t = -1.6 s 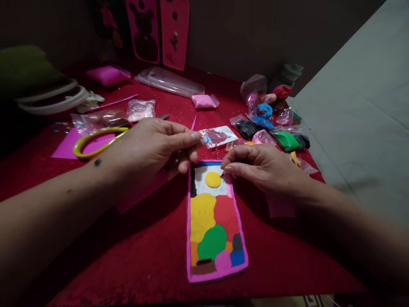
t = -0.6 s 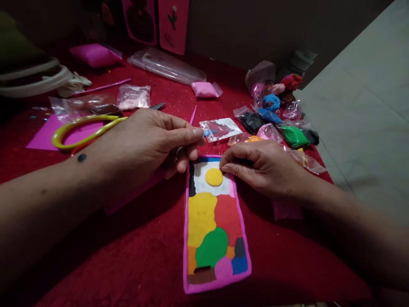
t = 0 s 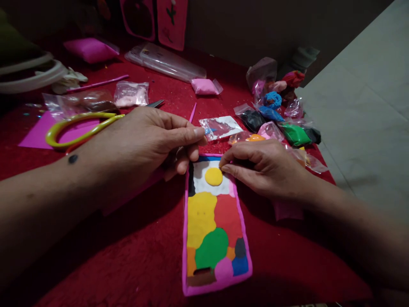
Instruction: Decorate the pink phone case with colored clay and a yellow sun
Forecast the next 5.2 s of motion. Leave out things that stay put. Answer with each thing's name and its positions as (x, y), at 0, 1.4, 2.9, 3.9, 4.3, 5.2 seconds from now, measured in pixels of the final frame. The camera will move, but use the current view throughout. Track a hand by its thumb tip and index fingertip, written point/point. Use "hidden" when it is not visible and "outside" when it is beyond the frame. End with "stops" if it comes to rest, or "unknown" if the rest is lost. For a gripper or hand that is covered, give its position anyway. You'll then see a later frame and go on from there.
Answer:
left hand: (206, 137)/(198, 155) (207, 136)/(199, 156) (211, 134)/(200, 155) (261, 164)/(265, 165) (272, 175)/(275, 185) (258, 170)/(263, 164)
right hand: (225, 167)/(222, 171) (241, 172)/(224, 178) (241, 173)/(226, 179) (269, 122)/(263, 132) (285, 127)/(293, 147) (258, 173)/(256, 180)

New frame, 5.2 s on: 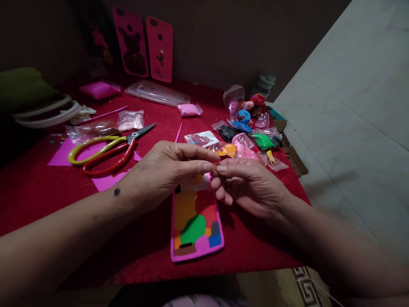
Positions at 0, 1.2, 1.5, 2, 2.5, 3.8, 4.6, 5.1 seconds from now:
left hand: (216, 168)/(220, 164) (210, 159)/(211, 166) (209, 160)/(212, 163) (210, 156)/(198, 166) (206, 154)/(195, 164) (209, 159)/(196, 168) (202, 152)/(198, 162) (204, 156)/(188, 165)
right hand: (216, 170)/(215, 175) (216, 164)/(212, 169) (221, 159)/(216, 170) (223, 157)/(224, 168) (223, 157)/(224, 165) (222, 157)/(221, 163) stops

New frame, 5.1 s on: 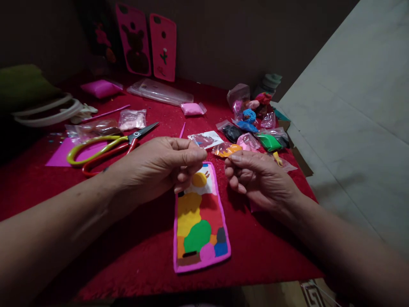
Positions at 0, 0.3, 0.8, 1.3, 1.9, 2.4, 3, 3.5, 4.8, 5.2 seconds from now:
left hand: (210, 157)/(193, 167) (211, 159)/(198, 167) (210, 159)/(193, 169) (212, 161)/(198, 170) (193, 133)/(171, 144) (197, 136)/(186, 145) (209, 149)/(186, 162) (209, 151)/(207, 164) (216, 150)/(188, 171) (220, 155)/(191, 173)
right hand: (230, 157)/(228, 163) (238, 150)/(237, 156) (254, 159)/(255, 166) (255, 182)/(260, 190) (207, 138)/(207, 143) (207, 138)/(208, 145) (218, 151)/(214, 153) (224, 153)/(219, 155) (220, 158)/(214, 158) (217, 162)/(209, 155)

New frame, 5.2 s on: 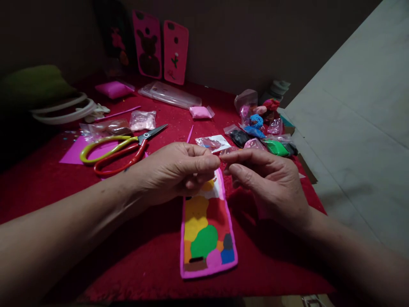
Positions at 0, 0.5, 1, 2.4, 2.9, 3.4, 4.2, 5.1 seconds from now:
tiny dark red clay strip: (220, 159) (222, 161) (224, 164) (218, 165) (219, 164) (213, 168) (209, 175) (209, 174)
left hand: (234, 161)/(203, 176) (236, 170)/(207, 188) (236, 156)/(212, 184) (222, 172)/(218, 174) (221, 169)/(218, 173) (204, 156)/(205, 162) (201, 160)/(203, 169) (205, 158)/(205, 169)
right hand: (229, 167)/(222, 160) (217, 180)/(214, 168) (222, 171)/(225, 168) (217, 161)/(225, 174) (218, 160)/(217, 171) (216, 169)/(213, 171) (212, 175)/(208, 176) (211, 174)/(208, 177)

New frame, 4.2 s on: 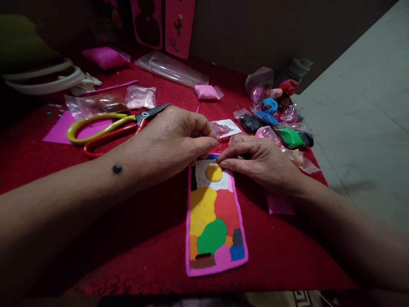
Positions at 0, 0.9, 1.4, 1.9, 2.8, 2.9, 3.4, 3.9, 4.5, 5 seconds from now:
left hand: (209, 145)/(212, 156) (215, 143)/(215, 156) (213, 141)/(213, 156) (215, 142)/(213, 156) (212, 143)/(213, 156) (212, 140)/(213, 155) (213, 144)/(213, 156) (208, 129)/(203, 139) (206, 125)/(202, 135) (227, 131)/(234, 120)
right hand: (220, 163)/(216, 164) (220, 162)/(216, 166) (229, 160)/(220, 165) (232, 162)/(218, 170) (235, 158)/(219, 167) (235, 159)/(218, 167) (242, 153)/(223, 155) (230, 128)/(222, 128) (222, 130)/(222, 135) (232, 120)/(237, 124)

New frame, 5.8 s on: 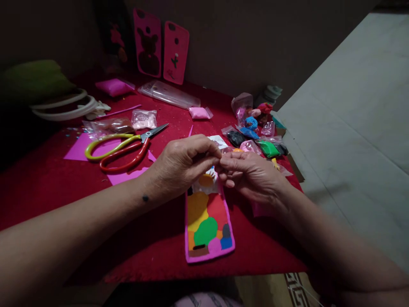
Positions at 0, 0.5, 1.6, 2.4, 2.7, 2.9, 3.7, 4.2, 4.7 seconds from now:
small pinch of dark red clay: (220, 158) (223, 159) hidden (221, 166) stops
left hand: (216, 159)/(220, 163) (220, 164)/(222, 170) (215, 158)/(209, 163) (220, 166)/(222, 175) (221, 166)/(220, 175) (220, 167)/(217, 175) (221, 169)/(224, 174) (221, 170)/(213, 175) (219, 167)/(226, 172)
right hand: (216, 162)/(223, 164) (223, 160)/(226, 164) (234, 169)/(233, 169) (233, 173)/(230, 173) (231, 175)/(228, 174) (230, 175)/(228, 175) (232, 171)/(231, 170) stops

